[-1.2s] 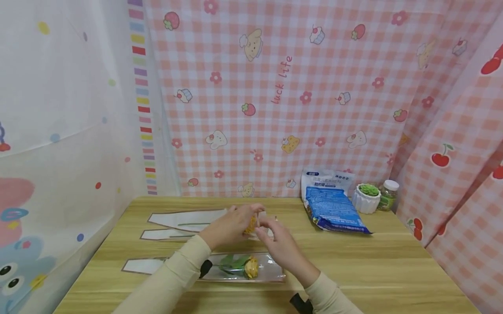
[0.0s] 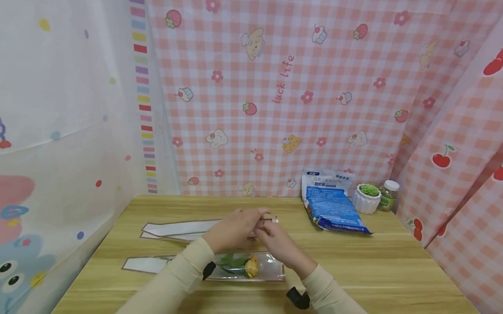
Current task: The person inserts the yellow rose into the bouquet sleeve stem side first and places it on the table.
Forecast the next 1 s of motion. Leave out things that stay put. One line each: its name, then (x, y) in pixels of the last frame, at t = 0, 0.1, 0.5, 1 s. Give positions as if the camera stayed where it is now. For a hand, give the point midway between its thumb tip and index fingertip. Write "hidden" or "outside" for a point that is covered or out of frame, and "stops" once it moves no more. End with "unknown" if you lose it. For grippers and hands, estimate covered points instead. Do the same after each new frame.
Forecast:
clear bouquet sleeve: (206, 229) (204, 229) (218, 216) (227, 201)
yellow rose: hidden hidden (235, 215) (249, 200)
left hand: (264, 224) (258, 221) (226, 210) (192, 203)
right hand: (250, 226) (251, 223) (261, 210) (274, 193)

